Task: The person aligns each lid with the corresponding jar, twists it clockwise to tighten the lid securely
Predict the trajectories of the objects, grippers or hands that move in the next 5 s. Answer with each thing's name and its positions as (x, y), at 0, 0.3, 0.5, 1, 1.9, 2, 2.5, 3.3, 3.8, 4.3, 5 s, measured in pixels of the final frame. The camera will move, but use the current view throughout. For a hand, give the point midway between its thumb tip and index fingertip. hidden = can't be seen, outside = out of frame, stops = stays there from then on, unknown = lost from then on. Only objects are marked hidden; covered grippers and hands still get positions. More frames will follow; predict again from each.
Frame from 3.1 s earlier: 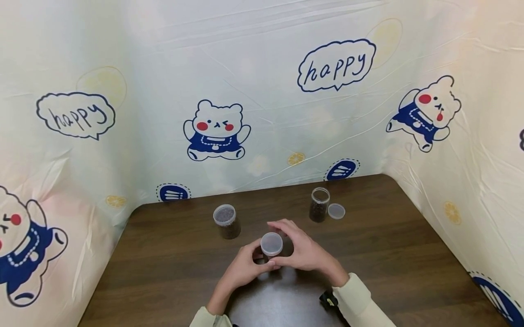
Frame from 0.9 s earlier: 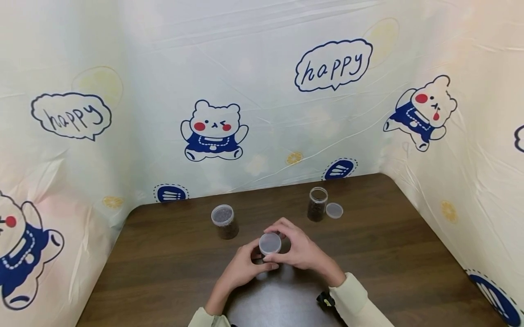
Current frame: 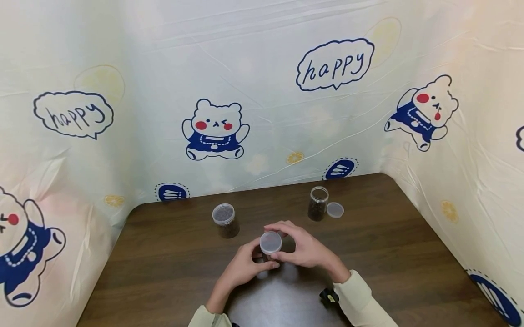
clear jar with reddish-brown contents: (271, 255) (271, 255) (271, 256) (271, 255) (271, 255) (271, 255) (270, 255) (272, 247) (274, 235) (274, 223) (274, 216)
round translucent lid: (270, 242) (270, 241) (270, 242) (270, 242) (270, 241) (270, 242) (270, 243) (271, 235) (273, 223) (274, 213) (274, 204)
left hand: (270, 254) (270, 253) (270, 253) (270, 255) (270, 256) (270, 256) (268, 256) (267, 249) (268, 237) (267, 225) (267, 217)
right hand: (260, 242) (258, 245) (257, 246) (257, 247) (257, 247) (257, 247) (261, 250) (264, 242) (265, 230) (266, 218) (266, 210)

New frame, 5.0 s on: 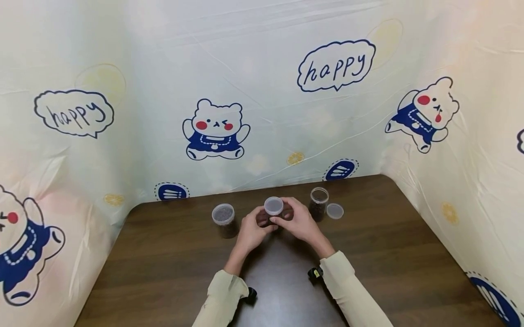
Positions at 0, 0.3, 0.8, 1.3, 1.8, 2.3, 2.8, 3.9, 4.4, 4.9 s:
left hand: (267, 217) (267, 215) (267, 216) (266, 217) (264, 213) (267, 207) (276, 201) (308, 196) (310, 199) (311, 201)
right hand: (266, 210) (267, 207) (267, 209) (266, 210) (267, 210) (271, 205) (280, 197) (325, 189) (329, 196) (326, 206)

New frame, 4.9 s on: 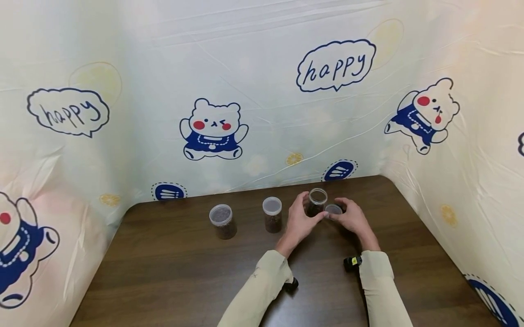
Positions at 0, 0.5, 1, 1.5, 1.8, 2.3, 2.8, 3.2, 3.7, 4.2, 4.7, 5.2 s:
clear jar with dark contents: (316, 204) (317, 204) (318, 204) (320, 203) (318, 205) (312, 214) (293, 235) (285, 244) (282, 251) stops
round translucent lid: (333, 212) (334, 212) (334, 211) (335, 211) (334, 211) (329, 216) (313, 235) (306, 243) stops
left hand: (310, 202) (312, 202) (312, 202) (315, 201) (313, 203) (308, 212) (292, 232) (282, 240) (280, 248) stops
right hand: (325, 207) (324, 211) (324, 212) (325, 213) (324, 213) (319, 218) (303, 239) (298, 248) (298, 252) (298, 253) (299, 252) (299, 246)

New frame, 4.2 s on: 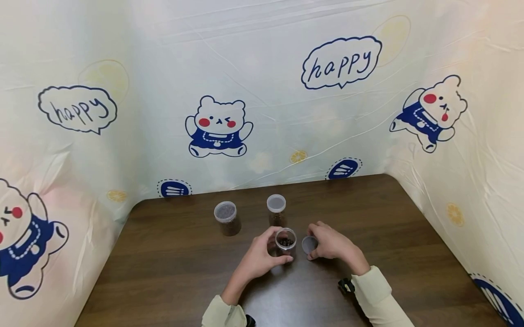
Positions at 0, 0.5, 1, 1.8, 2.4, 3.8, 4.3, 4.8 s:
round translucent lid: (309, 244) (309, 244) (309, 240) (312, 240) (304, 227) (285, 237) stops
right hand: (302, 250) (303, 249) (303, 243) (303, 245) (290, 232) (274, 241) stops

